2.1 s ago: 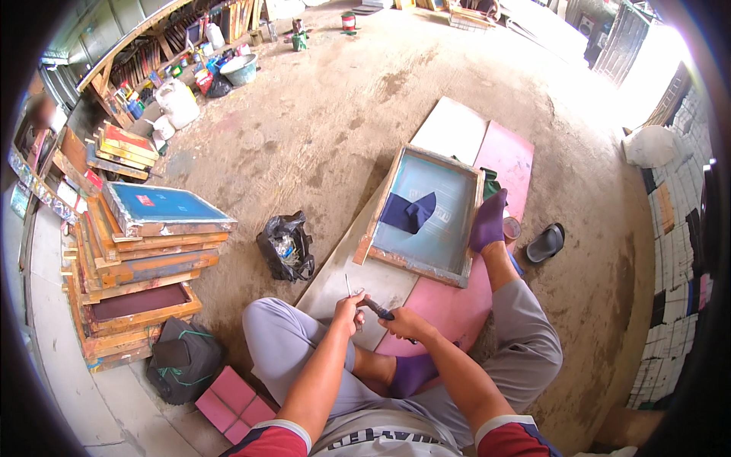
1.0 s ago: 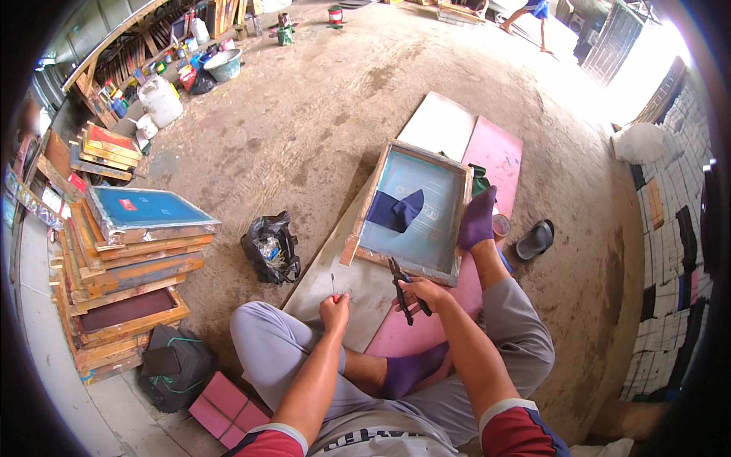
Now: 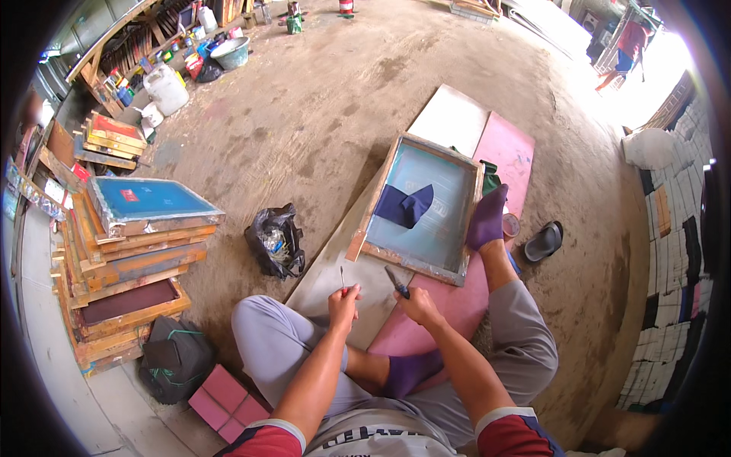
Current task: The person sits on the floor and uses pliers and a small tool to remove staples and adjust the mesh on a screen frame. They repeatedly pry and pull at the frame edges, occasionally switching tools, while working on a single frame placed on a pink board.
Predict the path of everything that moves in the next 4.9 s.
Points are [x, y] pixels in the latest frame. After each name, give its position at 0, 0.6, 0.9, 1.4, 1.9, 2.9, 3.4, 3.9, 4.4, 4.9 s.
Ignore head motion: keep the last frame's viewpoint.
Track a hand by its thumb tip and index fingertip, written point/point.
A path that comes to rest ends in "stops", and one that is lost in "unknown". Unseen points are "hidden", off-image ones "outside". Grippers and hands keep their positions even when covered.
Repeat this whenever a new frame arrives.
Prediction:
blue-handled pliers: [400, 286] [383, 315] [398, 293] [402, 284] [403, 276] [400, 284] [400, 277] [389, 287] [385, 306] [396, 278]
right hand: [396, 294]/[406, 300] [377, 316]/[382, 324] [393, 288]/[390, 293] [398, 276]/[392, 286] [397, 279]/[405, 291] [392, 282]/[397, 293] [393, 281]/[401, 293] [390, 297]/[400, 295] [377, 308]/[382, 310] [395, 271]/[389, 281]

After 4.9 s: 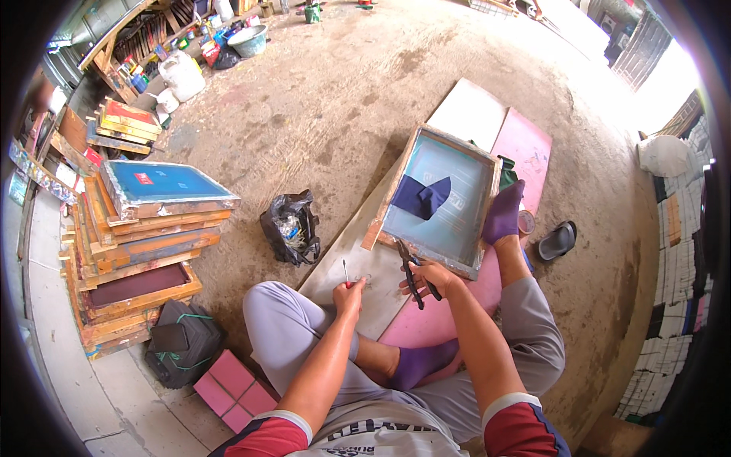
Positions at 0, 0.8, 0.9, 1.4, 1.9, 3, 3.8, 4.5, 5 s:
blue-handled pliers: [411, 270] [400, 276] [393, 290] [399, 295] [407, 268] [394, 279] [408, 270] [404, 264] [398, 256]
right hand: [411, 262]/[404, 272] [399, 286]/[410, 290] [390, 298]/[399, 305] [391, 294]/[395, 299] [404, 261]/[397, 270] [395, 289]/[406, 292] [403, 265]/[400, 271] [402, 256]/[393, 271] [396, 262]/[405, 272]

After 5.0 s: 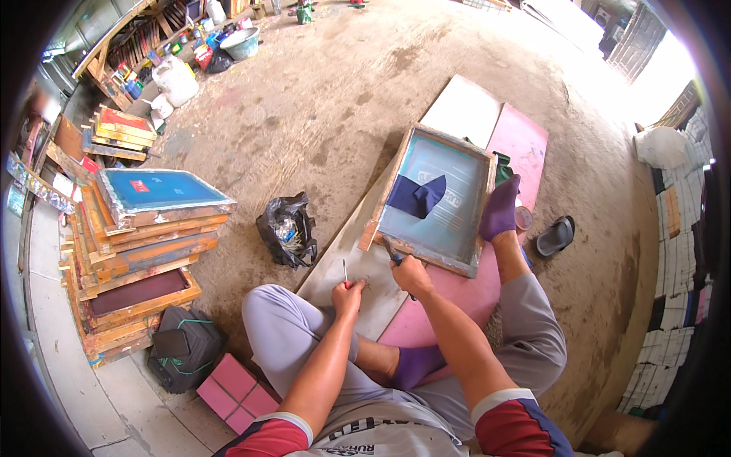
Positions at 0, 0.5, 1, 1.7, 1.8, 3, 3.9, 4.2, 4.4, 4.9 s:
blue-handled pliers: [395, 256] [394, 266] [381, 296] [390, 302] [391, 302] [431, 267] [412, 281] stops
small red-handled screwdriver: [345, 274] [345, 272] [344, 269] [342, 263] [345, 264] [351, 233] [344, 254] [340, 255] [336, 256] [341, 262]
left hand: [363, 279]/[360, 288] [363, 274]/[363, 282] [361, 274]/[361, 278] [354, 270]/[352, 275] [357, 271]/[355, 276] [361, 244]/[353, 238] [342, 266]/[342, 266] [339, 266]/[339, 265] [338, 268]/[336, 265] [339, 273]/[339, 273]
right hand: [393, 262]/[403, 271] [397, 274]/[405, 276] [383, 305]/[394, 305] [380, 309]/[387, 309] [380, 308]/[387, 308] [422, 276]/[433, 272] [366, 302]/[382, 278] [355, 311]/[364, 285] [354, 320]/[356, 293] [353, 294]/[360, 273]

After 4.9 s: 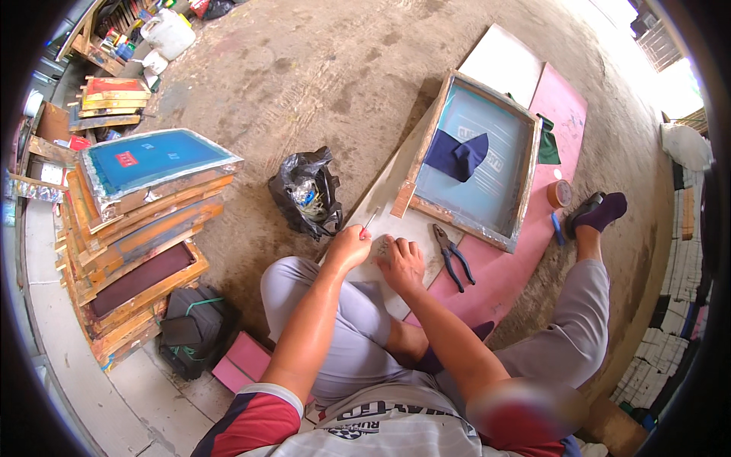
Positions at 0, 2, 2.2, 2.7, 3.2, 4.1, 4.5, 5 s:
small red-handled screwdriver: [368, 225] [299, 216] [301, 217] [297, 214] [295, 214] [331, 211] [355, 215] [341, 213]
small pile of metal staples: [386, 242] [329, 202] [317, 198] hidden hidden hidden hidden hidden
left hand: [366, 238]/[364, 237] [315, 222]/[314, 216] [317, 221]/[318, 215] [313, 220]/[316, 213] [312, 221]/[314, 214] [343, 225]/[345, 220] [359, 230]/[360, 224] [350, 224]/[353, 222]
right hand: [380, 261]/[389, 238] [327, 201]/[333, 203] [314, 198]/[318, 198] [312, 203]/[313, 202] [310, 201]/[314, 196] [363, 218]/[368, 216] [402, 249]/[400, 241] [391, 237]/[393, 236]

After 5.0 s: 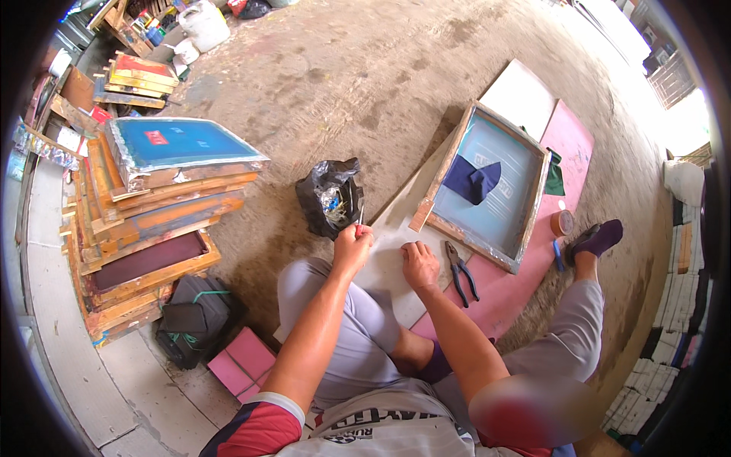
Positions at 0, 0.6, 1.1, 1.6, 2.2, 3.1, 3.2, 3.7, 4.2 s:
small red-handled screwdriver: [360, 223] [302, 220] [306, 217] [310, 205] [333, 214] [322, 205] [319, 206] [309, 211] [310, 209]
left hand: [368, 234]/[370, 233] [321, 218]/[322, 218] [329, 213]/[327, 213] [332, 206]/[334, 203] [355, 212]/[355, 204] [343, 209]/[345, 212] [343, 208]/[345, 212] [331, 205]/[333, 211] [321, 204]/[338, 205]
right hand: [403, 250]/[405, 250] [335, 207]/[342, 210] [340, 202]/[346, 209] [340, 206]/[348, 197] [360, 203]/[338, 214] [348, 208]/[345, 206] stops

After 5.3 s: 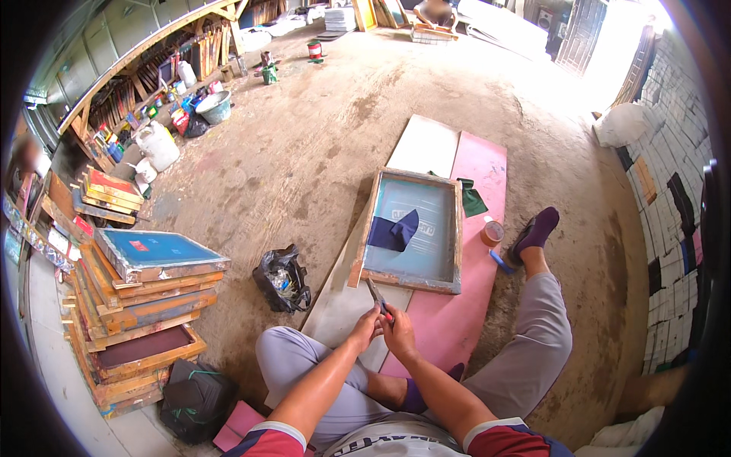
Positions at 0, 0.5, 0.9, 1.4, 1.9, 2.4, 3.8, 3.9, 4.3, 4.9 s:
blue-handled pliers: [378, 302] [349, 289] [334, 282] [331, 283] [328, 274] [331, 269] [310, 249] [312, 250] [322, 262] [333, 268]
small red-handled screwdriver: [380, 311] [405, 276] [402, 294] [401, 295] [366, 286] [361, 289] [347, 282] [348, 283] [359, 284] [359, 287]
wooden screen frame with pale blue mesh: [412, 231] [415, 231] [414, 247] [411, 256] [403, 253] [404, 251] [395, 244] stops
left hand: [376, 304]/[388, 310] [359, 294]/[359, 290] [354, 291]/[345, 290] [349, 293]/[343, 292] [343, 288]/[335, 288] [349, 293]/[342, 287] [334, 273]/[330, 270] [335, 274]/[331, 272] [335, 284]/[331, 285] [350, 295]/[341, 288]
right hand: [383, 320]/[388, 304] [408, 283]/[416, 273] [405, 302]/[413, 296] [401, 306]/[411, 309] [372, 296]/[374, 288] [372, 302]/[369, 293] [359, 296]/[356, 285] [359, 297]/[355, 286] [370, 298]/[365, 285] [371, 302]/[367, 291]

